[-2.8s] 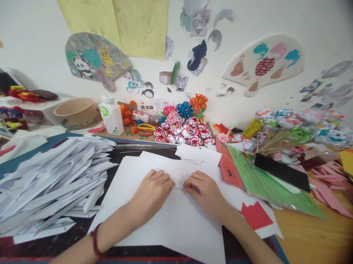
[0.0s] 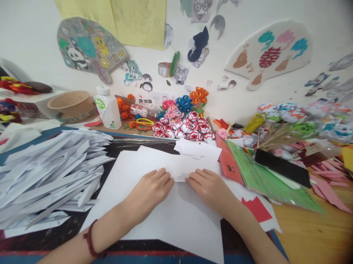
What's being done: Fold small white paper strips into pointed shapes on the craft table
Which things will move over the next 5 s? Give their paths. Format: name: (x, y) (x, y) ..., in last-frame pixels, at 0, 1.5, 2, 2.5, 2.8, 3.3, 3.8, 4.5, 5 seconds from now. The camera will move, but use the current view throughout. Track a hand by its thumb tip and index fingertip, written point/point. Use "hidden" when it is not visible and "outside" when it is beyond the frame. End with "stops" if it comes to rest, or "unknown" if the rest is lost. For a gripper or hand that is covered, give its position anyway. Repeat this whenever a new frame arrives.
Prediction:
white paper strip: (180, 178) (179, 189) (177, 183) (100, 134) (46, 133) hidden hidden hidden hidden
white paper strip: hidden hidden hidden hidden hidden (187, 147) (191, 148) (188, 163) (188, 164)
left hand: (168, 187)/(168, 188) (177, 188)/(176, 199) (167, 182)/(171, 190) (89, 141)/(95, 145) (29, 139)/(25, 132) (168, 169)/(178, 171) (184, 155)/(187, 152) (189, 154)/(191, 159) (190, 159)/(188, 165)
right hand: (192, 182)/(190, 185) (183, 189)/(183, 193) (184, 185)/(182, 191) (201, 151)/(196, 154) (194, 146)/(190, 146) (194, 155)/(194, 147) (202, 147)/(199, 149) (192, 149)/(192, 150) (191, 151)/(192, 155)

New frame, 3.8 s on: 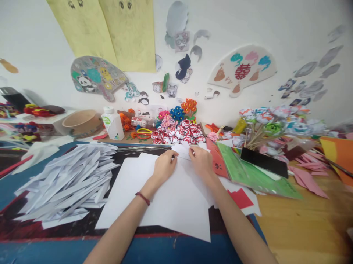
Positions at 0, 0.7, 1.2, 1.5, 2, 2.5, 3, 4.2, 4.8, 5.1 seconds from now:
white paper strip: (183, 153) (178, 165) (178, 165) (177, 168) (177, 167) (176, 170) (172, 174) stops
left hand: (177, 159)/(179, 156) (178, 157)/(181, 162) (179, 161)/(179, 167) (178, 163)/(182, 166) (178, 162)/(179, 164) (176, 158)/(177, 161) (172, 157)/(173, 159) (178, 164)/(177, 166) (178, 164)/(177, 167) (175, 161)/(175, 161)
right hand: (191, 151)/(190, 153) (181, 153)/(182, 155) (180, 155)/(181, 158) (179, 155)/(181, 159) (179, 157)/(182, 160) (178, 160)/(182, 162) (175, 163)/(180, 166) (178, 160)/(180, 161) (178, 160)/(181, 162) (177, 161)/(182, 163)

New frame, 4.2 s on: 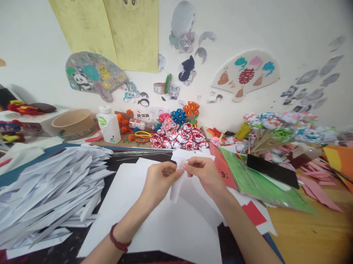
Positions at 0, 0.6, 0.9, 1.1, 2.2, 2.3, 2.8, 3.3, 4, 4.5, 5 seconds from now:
white paper strip: (177, 183) (178, 184) (178, 183) (179, 182) (183, 188) (183, 186) (184, 180) (189, 173) (188, 163) (182, 167) (182, 168)
left hand: (184, 171)/(182, 174) (184, 171)/(182, 174) (181, 167)/(179, 168) (179, 165)/(179, 167) (181, 167)/(179, 174) (182, 168)/(181, 175) (184, 170)/(183, 177) (187, 172)/(186, 179) (184, 168)/(183, 171) (180, 165)/(177, 164) (180, 165)/(176, 167)
right hand: (184, 166)/(186, 167) (184, 166)/(187, 169) (183, 167)/(188, 170) (183, 168)/(188, 171) (184, 168)/(191, 171) (185, 167)/(191, 170) (189, 161)/(192, 165) (196, 155)/(198, 159) (196, 155)/(191, 160) (181, 168)/(177, 162) (179, 172)/(177, 165)

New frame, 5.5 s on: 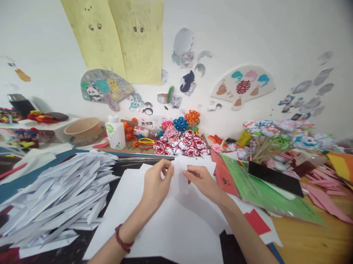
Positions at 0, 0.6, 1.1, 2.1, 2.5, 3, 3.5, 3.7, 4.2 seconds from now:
white paper strip: (180, 177) (181, 182) (184, 174) (185, 177) (184, 180) (184, 182) stops
left hand: (173, 167)/(173, 170) (171, 171)/(175, 166) (176, 164)/(176, 167) (179, 168)/(176, 170) (179, 168)/(176, 170) (177, 168)/(176, 171) (176, 168)/(175, 172) (177, 170)/(176, 175) (176, 169)/(174, 177)
right hand: (184, 172)/(194, 181) (179, 172)/(186, 181) (185, 170)/(194, 179) (182, 172)/(184, 180) (180, 174)/(180, 177) (181, 174)/(191, 182) stops

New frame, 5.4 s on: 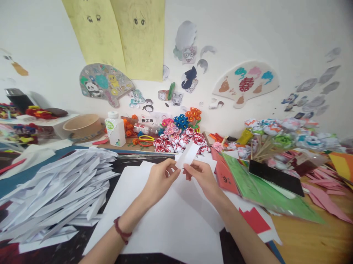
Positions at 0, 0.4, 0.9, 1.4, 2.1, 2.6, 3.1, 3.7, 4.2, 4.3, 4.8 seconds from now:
left hand: (179, 170)/(179, 168) (176, 174)/(179, 173) (175, 166)/(176, 155) (178, 165)/(176, 170) (180, 166)/(177, 175) (179, 167)/(178, 176) (178, 165)/(178, 172) (182, 169)/(181, 177) (182, 170)/(179, 177) (182, 169)/(179, 177) (178, 166)/(177, 172)

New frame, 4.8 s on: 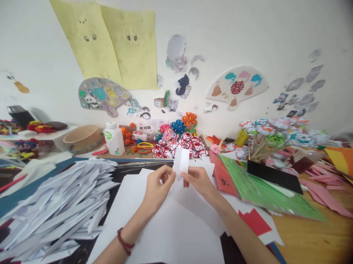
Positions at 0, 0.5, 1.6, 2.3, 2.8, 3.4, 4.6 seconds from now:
white paper strip: (181, 163) (185, 167) (179, 181) stops
left hand: (174, 171)/(174, 177) (177, 172)/(176, 176) (173, 174)/(176, 168) (177, 171)/(174, 173) stops
right hand: (180, 170)/(180, 177) (180, 170)/(178, 170) (175, 174)/(182, 182) (176, 175)/(189, 183) (175, 176)/(185, 184) (177, 175)/(189, 183) (178, 177)/(193, 182)

